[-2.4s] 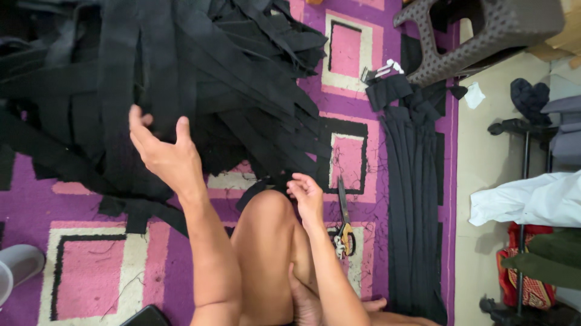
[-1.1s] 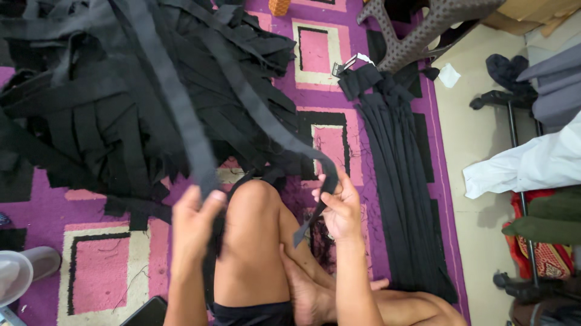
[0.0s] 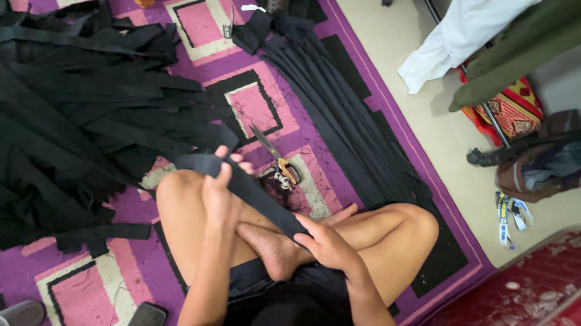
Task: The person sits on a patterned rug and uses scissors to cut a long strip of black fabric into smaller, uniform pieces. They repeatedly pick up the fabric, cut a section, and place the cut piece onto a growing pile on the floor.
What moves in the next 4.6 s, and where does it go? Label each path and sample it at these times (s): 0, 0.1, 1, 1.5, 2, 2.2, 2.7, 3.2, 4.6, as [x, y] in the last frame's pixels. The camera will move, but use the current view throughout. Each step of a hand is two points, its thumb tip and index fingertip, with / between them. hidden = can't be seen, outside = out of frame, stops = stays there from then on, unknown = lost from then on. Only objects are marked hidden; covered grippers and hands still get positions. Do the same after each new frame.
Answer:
long black fabric strips: [250, 193] [253, 193] [250, 183] [266, 120] [301, 135] [303, 129] [305, 121] [306, 109] hidden
left hand: [230, 163]/[227, 147] [223, 156]/[224, 141] [173, 118]/[155, 92] [224, 75]/[191, 49] [247, 76]/[251, 79] [257, 69]/[258, 70] [264, 52]/[258, 55] [263, 46]/[253, 45] [209, 152]/[203, 147]
right hand: [296, 235]/[293, 212] [304, 243]/[299, 225] [369, 264]/[366, 263] [347, 191]/[351, 186] [358, 197]/[363, 192] [358, 200]/[363, 193] [360, 194]/[366, 191] [358, 195]/[368, 189] [343, 189]/[346, 186]

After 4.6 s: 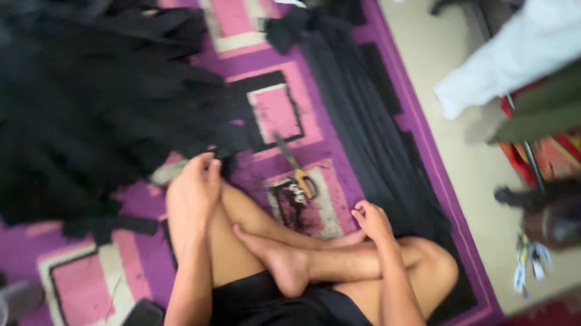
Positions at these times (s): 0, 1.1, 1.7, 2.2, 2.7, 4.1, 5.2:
long black fabric strips: hidden [57, 128] [94, 138] [112, 137] [113, 135] [187, 175] [166, 151]
left hand: [217, 163]/[211, 156] [126, 187]/[129, 187] [150, 200]/[160, 188] [166, 198]/[180, 188] [194, 200]/[208, 193] [60, 125]/[71, 113] outside/[66, 34]
right hand: [352, 212]/[356, 209] [225, 218]/[226, 213] [203, 210]/[204, 203] [226, 211]/[226, 204] [227, 224]/[228, 216] [348, 246]/[348, 243] [260, 252]/[260, 257]

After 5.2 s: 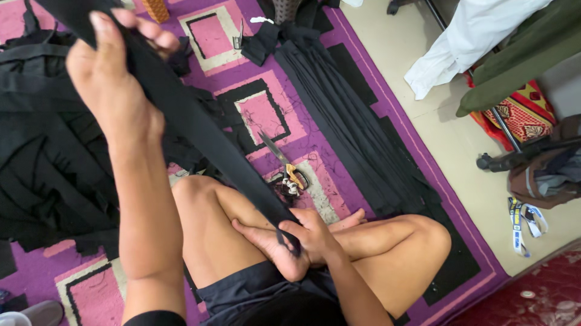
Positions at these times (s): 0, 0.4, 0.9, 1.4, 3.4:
long black fabric strips: [195, 127] [170, 126] [329, 135] [204, 112] [243, 95]
left hand: [88, 15]/[127, 31] [5, 9]/[38, 11] [326, 135]/[345, 156] outside [241, 99]/[266, 115]
right hand: [281, 225]/[282, 231] [317, 238]/[318, 235] [281, 202]/[287, 169] [299, 220]/[302, 225] [310, 197]/[321, 160]

